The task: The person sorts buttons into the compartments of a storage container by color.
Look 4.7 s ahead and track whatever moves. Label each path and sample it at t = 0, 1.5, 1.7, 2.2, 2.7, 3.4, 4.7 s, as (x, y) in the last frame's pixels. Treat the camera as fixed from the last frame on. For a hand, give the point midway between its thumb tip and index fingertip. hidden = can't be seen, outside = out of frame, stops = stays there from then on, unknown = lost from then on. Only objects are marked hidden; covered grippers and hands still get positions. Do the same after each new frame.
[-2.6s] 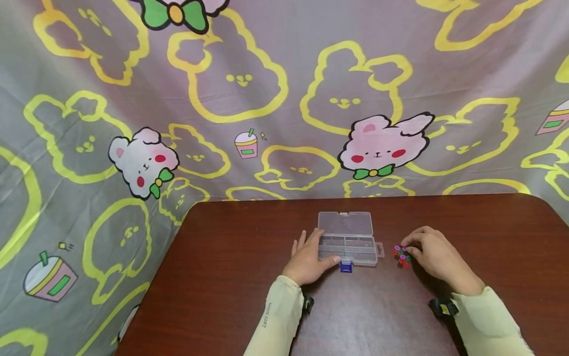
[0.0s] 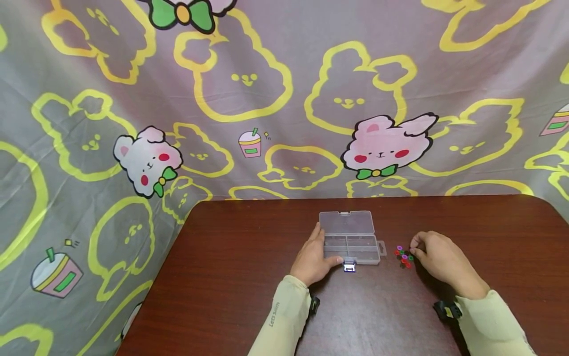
small purple button: (411, 248) (394, 244) (392, 243) (380, 242) (372, 241) (366, 242) (362, 243)
right hand: (413, 252) (396, 246) (394, 244) (383, 243) (374, 243) (368, 244) (376, 241)

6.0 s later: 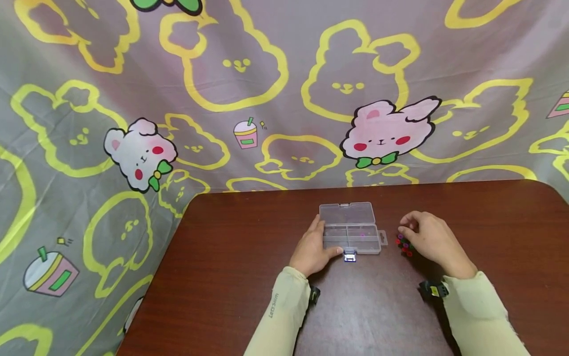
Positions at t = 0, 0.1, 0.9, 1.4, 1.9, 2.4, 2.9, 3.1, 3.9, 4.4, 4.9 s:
small purple button: (400, 236) (400, 236) hidden hidden (398, 235) (400, 235) (402, 233) (402, 232) (398, 228) (393, 227) (387, 228)

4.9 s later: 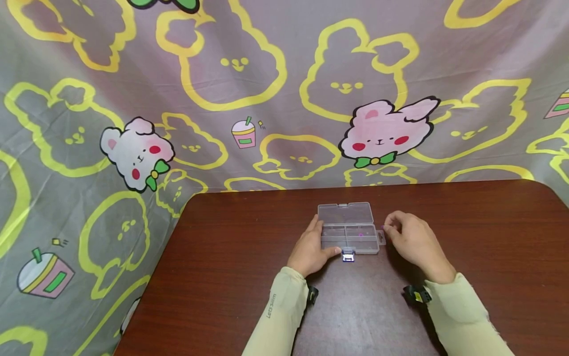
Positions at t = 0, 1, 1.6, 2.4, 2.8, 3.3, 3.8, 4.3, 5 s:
small purple button: (385, 228) (375, 232) (371, 233) stops
right hand: (388, 228) (375, 232) (373, 234) (374, 233) (377, 231) (390, 226) (398, 225) (400, 232) (404, 242)

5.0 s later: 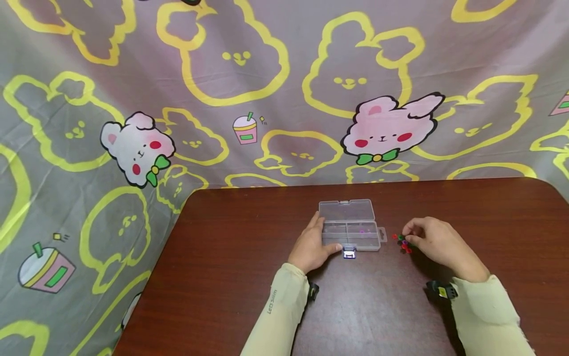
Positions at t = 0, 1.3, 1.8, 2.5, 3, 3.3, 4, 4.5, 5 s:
small purple button: (405, 242) (404, 242) (404, 242) (405, 240) (406, 238) (405, 236) (401, 232) (396, 231) (390, 230)
right hand: (406, 239) (406, 244) (406, 244) (407, 242) (409, 239) (407, 238) (402, 234) (398, 232) (392, 230)

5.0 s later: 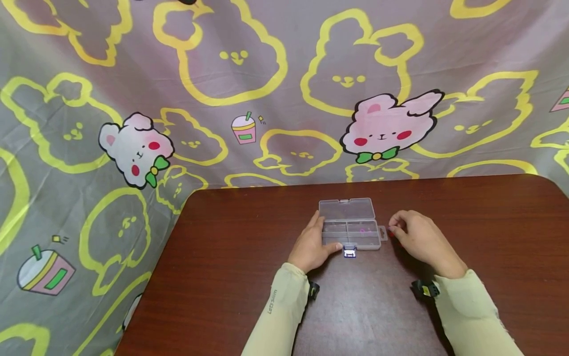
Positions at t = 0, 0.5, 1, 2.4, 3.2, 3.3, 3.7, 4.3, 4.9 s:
small purple button: (390, 228) (386, 227) (380, 226) (374, 229) stops
right hand: (392, 229) (388, 228) (382, 228) (378, 229) (384, 226) (385, 226) (392, 225) (397, 225) (394, 231)

